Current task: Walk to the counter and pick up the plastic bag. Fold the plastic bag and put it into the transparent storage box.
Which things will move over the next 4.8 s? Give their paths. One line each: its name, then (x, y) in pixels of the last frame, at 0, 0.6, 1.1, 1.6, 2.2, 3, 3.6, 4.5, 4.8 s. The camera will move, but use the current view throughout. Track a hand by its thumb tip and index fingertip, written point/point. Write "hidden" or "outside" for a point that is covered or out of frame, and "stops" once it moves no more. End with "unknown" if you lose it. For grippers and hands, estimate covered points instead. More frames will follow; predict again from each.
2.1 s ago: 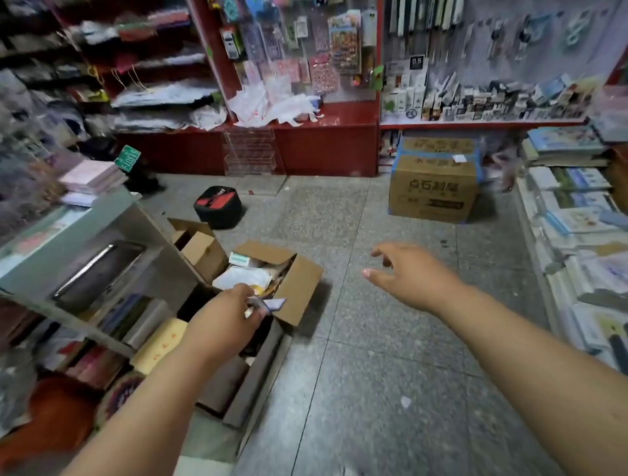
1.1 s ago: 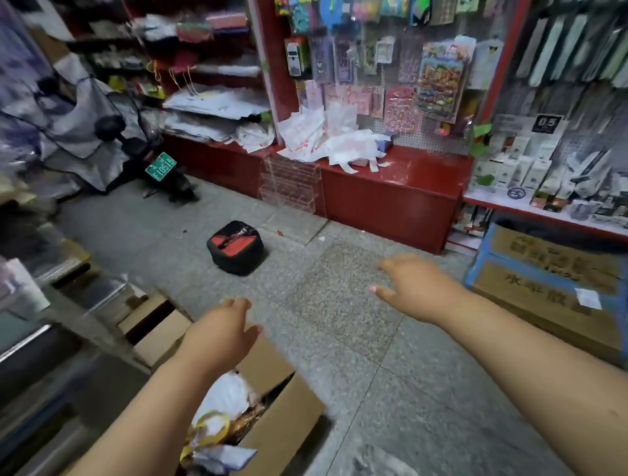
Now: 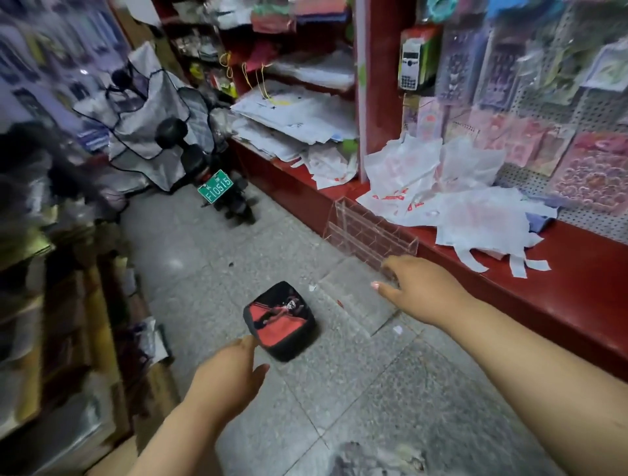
white plastic bag with red print: (329, 164) (329, 164) (329, 164) (329, 164) (329, 164) (329, 164) (331, 166) (334, 205) (333, 205)
left hand: (272, 356)/(264, 332) (261, 213)/(255, 204) (287, 164)/(282, 158) (297, 144)/(293, 139) (313, 126)/(321, 123) (336, 185)/(339, 180) (326, 166)/(326, 155) (333, 181)/(327, 189) (336, 185)/(333, 191)
right hand: (370, 281)/(380, 263) (323, 170)/(334, 167) (339, 138)/(347, 139) (336, 117)/(345, 118) (344, 117)/(358, 115) (342, 182)/(351, 175) (326, 191)/(334, 187) (329, 189)/(336, 185) (325, 197)/(336, 187)

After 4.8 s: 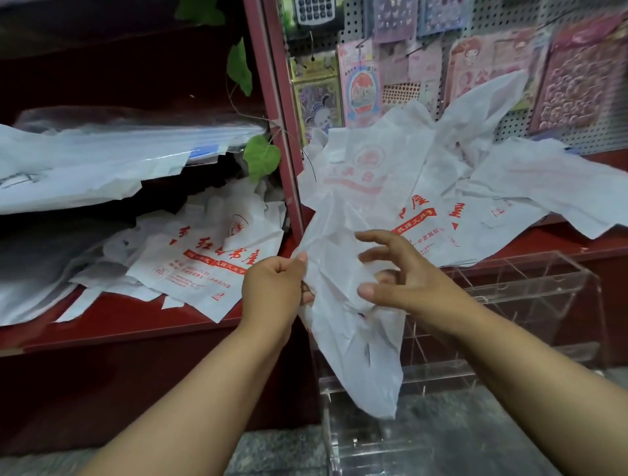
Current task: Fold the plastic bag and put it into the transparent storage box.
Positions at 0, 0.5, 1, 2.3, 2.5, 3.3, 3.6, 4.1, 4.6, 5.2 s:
white plastic bag with red print: (351, 309) (355, 303) (340, 296) (309, 284) (327, 288) (326, 289) (339, 305) (335, 300) (322, 332) (333, 330)
left hand: (301, 252)/(304, 275) (277, 237)/(282, 230) (254, 243)/(278, 265) (212, 221)/(251, 242) (219, 244)/(258, 270) (213, 280)/(225, 297) (263, 313)/(277, 340) (236, 316)/(242, 322) (223, 315)/(228, 329) (249, 320)/(258, 318)
right hand: (356, 291)/(352, 238) (397, 286)/(393, 262) (395, 284)/(387, 267) (377, 283)/(399, 292) (383, 268)/(406, 287) (430, 299)/(399, 274) (428, 295)/(401, 273) (453, 286)/(428, 260) (449, 323)/(454, 325) (406, 294)/(402, 299)

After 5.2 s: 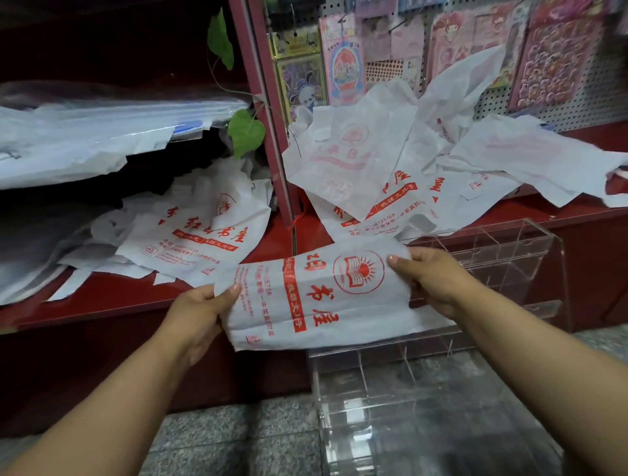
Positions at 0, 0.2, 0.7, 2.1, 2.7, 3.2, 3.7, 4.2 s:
white plastic bag with red print: (319, 294) (324, 272) (335, 255) (321, 250) (323, 247) (315, 262) (337, 269) (347, 282)
left hand: (239, 288)/(248, 287) (230, 254)/(216, 235) (243, 237)/(237, 223) (254, 274)/(254, 238) (247, 256)/(244, 238) (238, 249)/(237, 245) (286, 180)/(281, 186) (324, 226)/(329, 233)
right hand: (386, 260)/(383, 265) (406, 221)/(415, 210) (417, 214)/(412, 204) (391, 254)/(385, 224) (395, 238)/(388, 214) (390, 250)/(389, 236) (354, 292)/(351, 279) (341, 282)/(339, 284)

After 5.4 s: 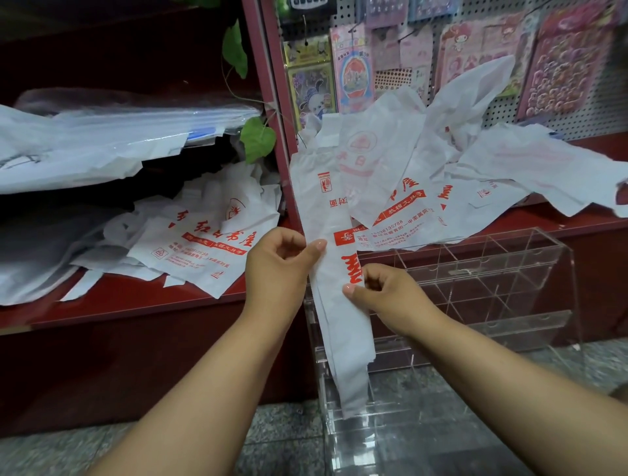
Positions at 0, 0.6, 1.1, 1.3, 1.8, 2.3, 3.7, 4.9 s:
white plastic bag with red print: (337, 275) (333, 276) (333, 283) (333, 289) (348, 284) (356, 299) (332, 269) (348, 269)
left hand: (322, 241)/(311, 247) (321, 248)/(324, 243) (307, 234)/(313, 229) (294, 220)/(279, 211) (336, 257)/(343, 255) (327, 235)/(337, 241) (324, 260)/(331, 265) (341, 277)/(329, 294)
right hand: (342, 286)/(349, 292) (352, 268)/(353, 283) (336, 301)/(343, 298) (336, 305)/(341, 303) (357, 251)/(354, 263) (361, 234)/(359, 243) (350, 281)/(351, 267) (354, 294)/(357, 240)

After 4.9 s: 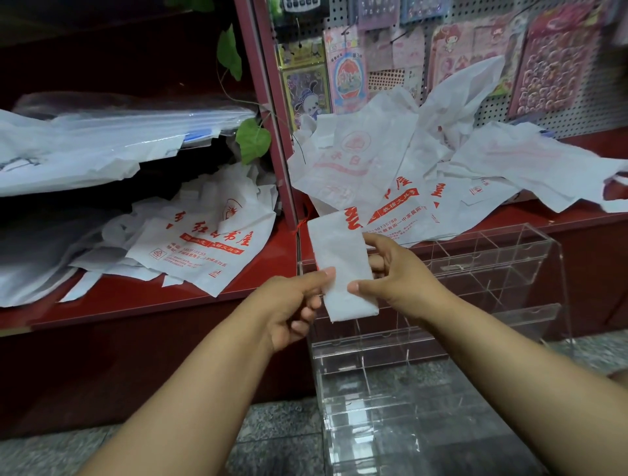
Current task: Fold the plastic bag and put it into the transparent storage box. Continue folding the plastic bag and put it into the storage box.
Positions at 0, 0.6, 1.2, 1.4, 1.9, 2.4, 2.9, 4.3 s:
white plastic bag with red print: (342, 265) (333, 242) (350, 255) (351, 261) (329, 266) (325, 266) (331, 295) (331, 295)
white plastic bag with red print: (208, 236) (208, 236) (208, 236) (208, 236) (208, 236) (208, 236) (208, 236) (219, 245)
left hand: (336, 273)/(324, 290) (328, 257)/(335, 272) (338, 265)/(345, 271) (344, 270)/(342, 270) (322, 244)/(324, 242) (314, 251)/(310, 254) (298, 249)/(297, 259) (292, 213)/(299, 233)
right hand: (348, 289)/(351, 237) (351, 261)/(349, 268) (363, 235)/(356, 239) (357, 247)/(353, 244) (338, 240)/(338, 249) (330, 248)/(331, 252) (335, 260)/(350, 276) (329, 228)/(328, 236)

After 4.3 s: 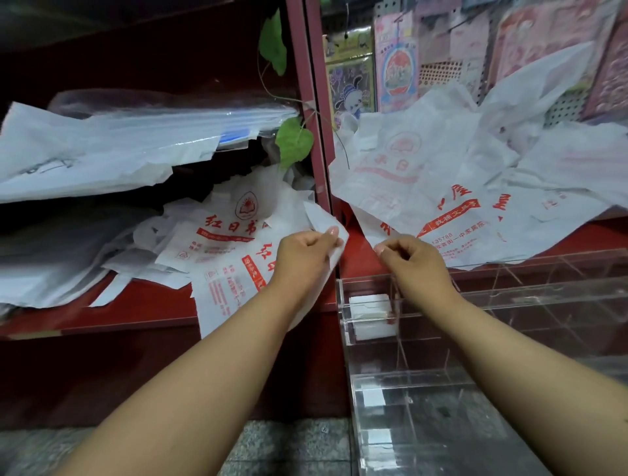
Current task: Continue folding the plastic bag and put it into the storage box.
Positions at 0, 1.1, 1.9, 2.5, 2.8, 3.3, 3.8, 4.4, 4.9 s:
white plastic bag with red print: (260, 275) (324, 373) (380, 355) (406, 355) (425, 337) (411, 308) (422, 284) (405, 298) (408, 306)
left hand: (336, 227)/(342, 250) (442, 371)/(406, 388) (300, 302)/(285, 326) (307, 309)/(289, 279) (307, 296)/(308, 267) (293, 279)/(294, 262) (280, 239)/(275, 249) (285, 263)/(269, 239) (302, 290)/(300, 274)
right hand: (377, 245)/(376, 255) (392, 288)/(381, 326) (444, 275)/(444, 268) (479, 265)/(449, 274) (479, 279)/(466, 247) (484, 248)/(478, 227) (508, 215)/(503, 221) (476, 265)/(480, 247) (466, 285)/(460, 262)

